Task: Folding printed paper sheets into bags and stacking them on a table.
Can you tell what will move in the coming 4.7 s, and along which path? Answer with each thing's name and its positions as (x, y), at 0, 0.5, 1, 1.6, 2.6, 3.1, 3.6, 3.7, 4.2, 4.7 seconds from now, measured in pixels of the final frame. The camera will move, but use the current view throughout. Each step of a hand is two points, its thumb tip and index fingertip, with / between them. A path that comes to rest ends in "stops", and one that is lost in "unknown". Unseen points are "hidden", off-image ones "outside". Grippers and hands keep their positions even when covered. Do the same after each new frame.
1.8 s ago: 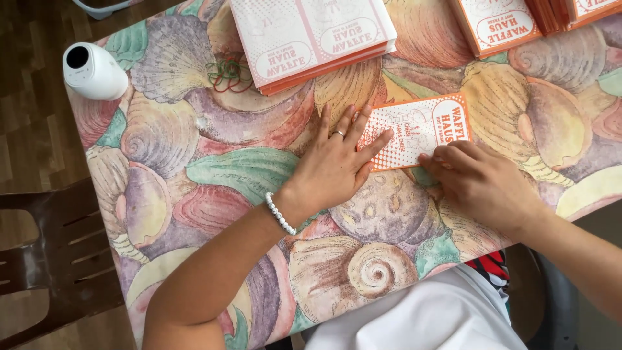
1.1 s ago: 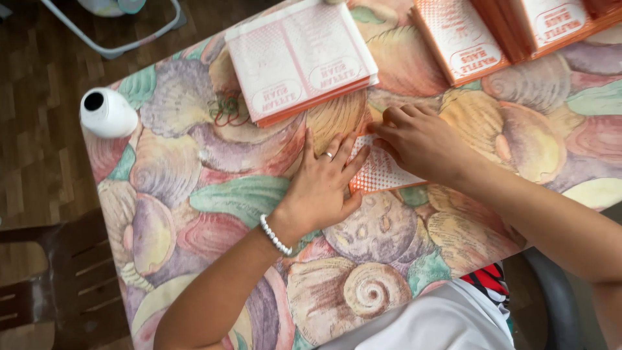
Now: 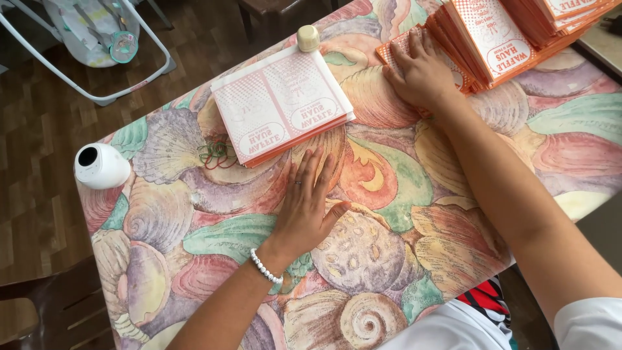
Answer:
printed Waffle Haus paper sheet: (281, 103) (281, 103) (281, 103) (278, 93) (278, 99) (276, 102) (275, 101) (276, 101) (262, 113) (248, 110)
left hand: (350, 206)/(332, 157) (345, 199)/(328, 152) (258, 154)/(257, 140) (251, 139)/(232, 126) (249, 143)/(239, 138) (240, 140)/(239, 136) (265, 162)/(251, 148) (263, 159)/(261, 141) (213, 144)/(221, 160) (207, 140)/(211, 143)
right hand: (383, 68)/(391, 43) (387, 65)/(394, 39) (274, 149)/(263, 123) (271, 139)/(269, 134) (279, 118)/(277, 114) (270, 141)/(265, 136) (267, 121)/(257, 109) (271, 117)/(251, 102) (260, 121)/(258, 96) (298, 52)/(292, 59)

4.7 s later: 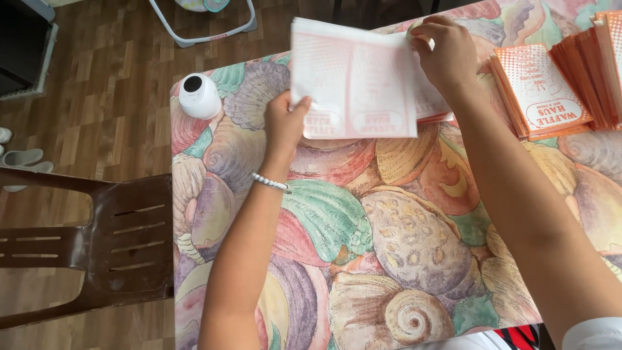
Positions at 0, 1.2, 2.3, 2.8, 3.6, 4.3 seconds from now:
printed Waffle Haus paper sheet: (354, 82) (440, 131) (434, 133) (426, 137) (443, 251) (442, 245)
left hand: (309, 100)/(311, 103) (372, 131)/(369, 135) (366, 140)/(366, 150) (364, 142)/(366, 151) (377, 198)/(378, 187) (371, 193)/(378, 196)
right hand: (421, 37)/(412, 42) (486, 140)/(504, 90) (467, 140)/(476, 129) (439, 127)/(462, 78) (420, 194)/(414, 188) (432, 195)/(414, 195)

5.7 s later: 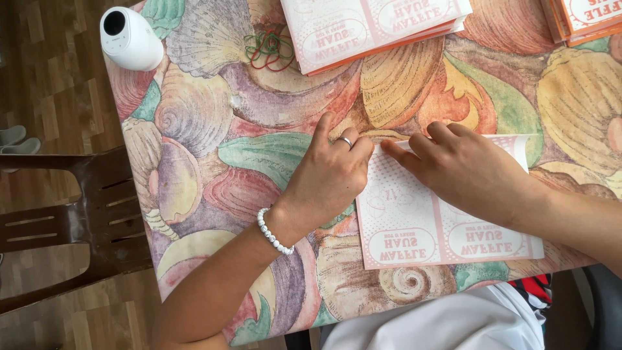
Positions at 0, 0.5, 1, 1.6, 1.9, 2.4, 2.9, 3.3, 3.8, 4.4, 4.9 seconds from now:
left hand: (357, 155)/(351, 171) (372, 171)/(394, 142) (378, 175)/(395, 140) (393, 172)/(411, 141) (400, 163)/(418, 140) (405, 168)/(416, 141) (415, 163)/(440, 138) (413, 163)/(431, 146) (364, 168)/(388, 147) (422, 162)/(409, 139) (446, 158)/(439, 144)
right hand: (433, 158)/(387, 142) (430, 160)/(399, 148) (451, 157)/(417, 141) (457, 152)/(447, 143) (465, 151)/(433, 140) (498, 150)/(465, 135) (498, 150)/(461, 135) (540, 136)/(519, 123) (505, 145)/(493, 141) (518, 143)/(504, 140) (599, 98)/(580, 87)

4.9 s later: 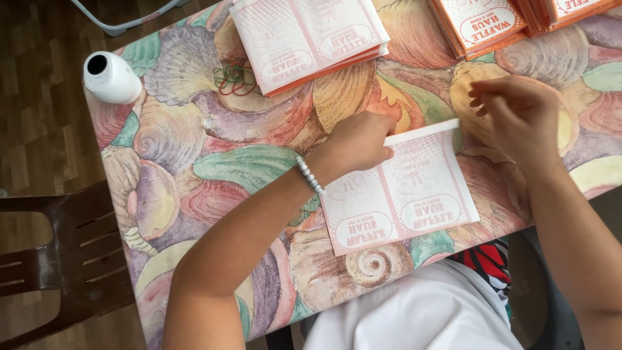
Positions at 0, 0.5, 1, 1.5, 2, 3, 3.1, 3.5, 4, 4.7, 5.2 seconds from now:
printed Waffle Haus paper sheet: (391, 191) (399, 121) (373, 135) (358, 183) (362, 184) (365, 187) (365, 187) (363, 186) (364, 185) (368, 184) (372, 184)
left hand: (389, 155)/(383, 144) (332, 138)/(333, 140) (331, 147)/(332, 149) (289, 158)/(284, 150) (301, 167)/(290, 145) (301, 168)/(291, 143) (301, 167)/(291, 143) (300, 166)/(289, 134) (297, 164)/(308, 133) (310, 156)/(323, 133) (318, 156)/(331, 130)
right hand: (488, 95)/(473, 89) (563, 14)/outside (302, 87)/(304, 91) (291, 133)/(286, 129) (298, 135)/(293, 130) (320, 144)/(325, 146) (321, 144)/(326, 146) (317, 144)/(314, 145) (357, 138)/(342, 134) (376, 128)/(362, 125) (379, 129)/(382, 132)

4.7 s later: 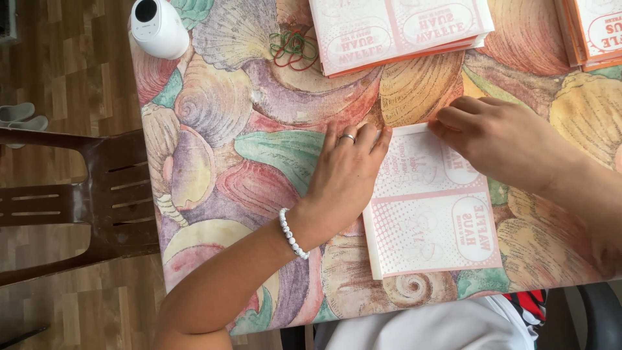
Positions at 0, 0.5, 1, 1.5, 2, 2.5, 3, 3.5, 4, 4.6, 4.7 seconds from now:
printed Waffle Haus paper sheet: (429, 197) (432, 198) (432, 196) (429, 197) (425, 197) (427, 199) (476, 106) (468, 141) (435, 139) (453, 135) (457, 133)
left hand: (369, 153)/(388, 129) (377, 153)/(398, 127) (384, 150)/(413, 124) (385, 149)/(411, 128) (386, 151)/(410, 130) (389, 139)/(385, 132) (397, 117)/(391, 85) (386, 114)/(396, 106) (381, 96)/(376, 83) (414, 134)/(400, 82) (414, 128)/(405, 96)
right hand: (452, 133)/(436, 127) (455, 135)/(457, 139) (462, 137)/(435, 126) (474, 134)/(447, 127) (464, 129)/(439, 124) (481, 129)/(474, 93) (501, 103)/(507, 82) (512, 119)/(509, 105) (531, 165)/(501, 93) (454, 116)/(465, 82) (459, 120)/(470, 95)

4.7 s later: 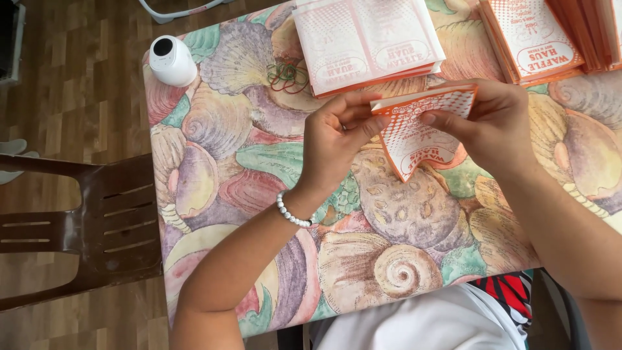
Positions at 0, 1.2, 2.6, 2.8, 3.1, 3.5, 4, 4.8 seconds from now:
printed Waffle Haus paper sheet: (422, 126) (423, 138) (412, 147) (407, 144) (420, 141) (432, 148) stops
left hand: (388, 121)/(380, 99) (390, 128)/(384, 122) (369, 114)/(365, 110) (366, 115)/(363, 113) (363, 130)/(361, 126) (391, 163)/(400, 139) (391, 175)/(399, 139) (392, 177)/(401, 138)
right hand: (423, 118)/(429, 99) (462, 116)/(467, 99) (398, 114)/(418, 88) (365, 147)/(374, 139) (387, 153)/(397, 159) (408, 188)/(408, 181) (436, 188)/(426, 179) (429, 149)/(417, 130)

